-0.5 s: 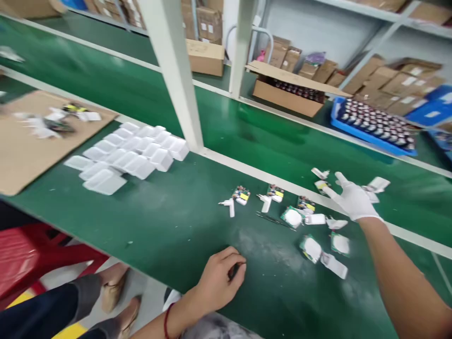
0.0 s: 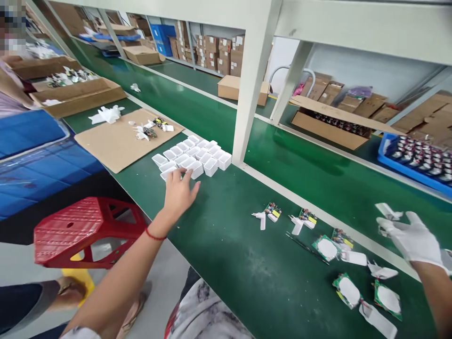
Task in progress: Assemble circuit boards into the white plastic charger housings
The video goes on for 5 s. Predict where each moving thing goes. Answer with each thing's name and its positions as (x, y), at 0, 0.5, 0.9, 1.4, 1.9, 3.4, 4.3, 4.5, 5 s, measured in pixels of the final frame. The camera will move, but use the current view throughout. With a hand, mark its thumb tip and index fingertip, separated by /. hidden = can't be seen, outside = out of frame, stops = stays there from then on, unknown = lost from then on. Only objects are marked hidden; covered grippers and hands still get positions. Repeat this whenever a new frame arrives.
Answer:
white plastic charger housing: (182, 173) (232, 222) (260, 268) (274, 267) (275, 279) stops
green circuit board with plug cap: (386, 226) (331, 266) (288, 273) (293, 264) (297, 267) (281, 267) stops
left hand: (200, 183)/(198, 174) (235, 228)/(231, 230) (258, 279)/(264, 249) (268, 285)/(260, 280) (265, 275)/(290, 267) (264, 274)/(277, 256) stops
right hand: (378, 214)/(389, 210) (354, 278)/(359, 248) (297, 298)/(319, 249) (304, 289)/(326, 244) (310, 292)/(330, 249) (287, 290)/(306, 250) (282, 289)/(298, 247) (283, 286)/(298, 249) (275, 289)/(294, 247)

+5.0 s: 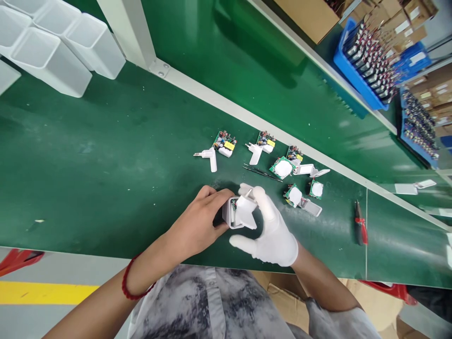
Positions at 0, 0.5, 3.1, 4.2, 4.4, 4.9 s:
white plastic charger housing: (233, 212) (233, 215) (372, 145) stops
white plastic charger housing: hidden hidden hidden (215, 214) (218, 209) (221, 205)
green circuit board with plug cap: (225, 143) (225, 143) (225, 143) (231, 145) (249, 167) (243, 202)
left hand: (221, 220)/(236, 198) (232, 226)/(235, 201) (2, 135)/(41, 124) (213, 225)/(216, 197) (219, 220)/(218, 192) (222, 216)/(221, 191)
right hand: (235, 236)/(255, 190) (235, 214)/(231, 193) (321, 162)/(322, 145) (228, 153)/(221, 141) (262, 179)/(244, 146) (256, 217)/(247, 179)

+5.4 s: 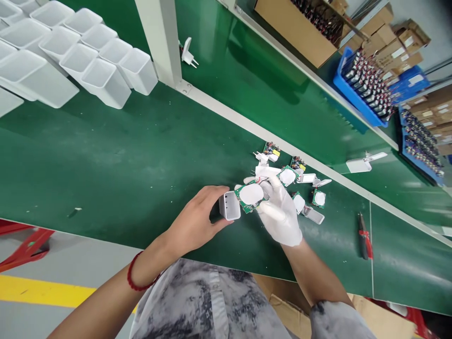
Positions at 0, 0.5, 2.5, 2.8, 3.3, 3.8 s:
green circuit board with plug cap: (251, 195) (233, 206) (231, 203) stops
right hand: (260, 203)/(260, 171) (242, 221)/(262, 174) (241, 224)/(251, 181) (239, 219)/(243, 179) (233, 210)/(233, 185) (234, 200)/(228, 183)

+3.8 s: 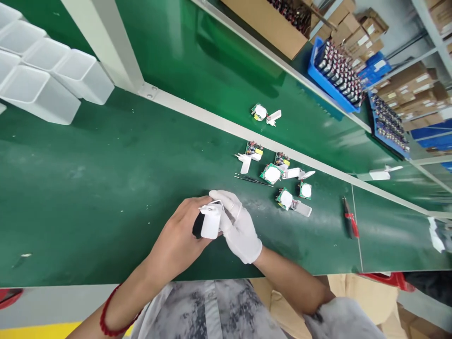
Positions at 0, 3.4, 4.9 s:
white plastic charger housing: (211, 218) (341, 153) (341, 153)
white plastic charger housing: hidden (149, 207) (217, 210)
green circuit board with plug cap: (259, 113) hidden (230, 212)
left hand: (215, 224)/(216, 201) (140, 217)/(140, 219) (214, 221)/(213, 186)

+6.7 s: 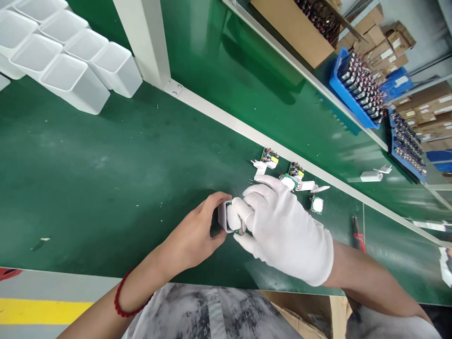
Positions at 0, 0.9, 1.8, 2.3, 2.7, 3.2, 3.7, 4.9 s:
white plastic charger housing: (227, 216) (226, 216) (230, 224) (244, 239) (252, 237) (236, 217) (250, 231) (296, 231)
green circuit board with plug cap: (235, 217) (235, 214) (233, 211) (229, 209) (230, 215) (228, 211) (229, 213) hidden
left hand: (221, 228)/(229, 200) (221, 228)/(229, 197) (224, 228)/(230, 194) (245, 218)/(246, 199) (223, 218)/(230, 203) (226, 213)/(222, 210) (225, 211)/(222, 207) (237, 219)/(233, 207)
right hand: (241, 223)/(244, 213) (247, 225)/(248, 200) (231, 217)/(231, 189) (240, 226)/(231, 198) (239, 216)/(230, 192) (234, 210)/(227, 190) (229, 223)/(232, 187) (269, 218)/(267, 188)

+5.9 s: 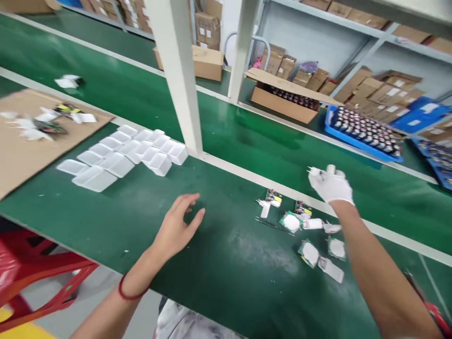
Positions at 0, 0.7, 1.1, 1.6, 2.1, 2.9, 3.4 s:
white plastic charger housing: (319, 179) (346, 205) stops
white plastic charger housing: (160, 164) (187, 194) (235, 236) (233, 237) (233, 237) (241, 252) (244, 258)
green circuit board with plug cap: (273, 199) (268, 206) (265, 237) (256, 259) (260, 260) (261, 256) hidden
left hand: (202, 208)/(200, 196) (189, 201)/(190, 197) (242, 258)/(246, 240) (262, 279)/(258, 242) (239, 268)/(239, 229) (244, 264)/(245, 238) (248, 265)/(251, 243)
right hand: (313, 174)/(327, 167) (270, 205)/(267, 194) (283, 233)/(274, 233) (269, 287)/(255, 242) (268, 274)/(262, 237) (264, 279)/(263, 237) unknown

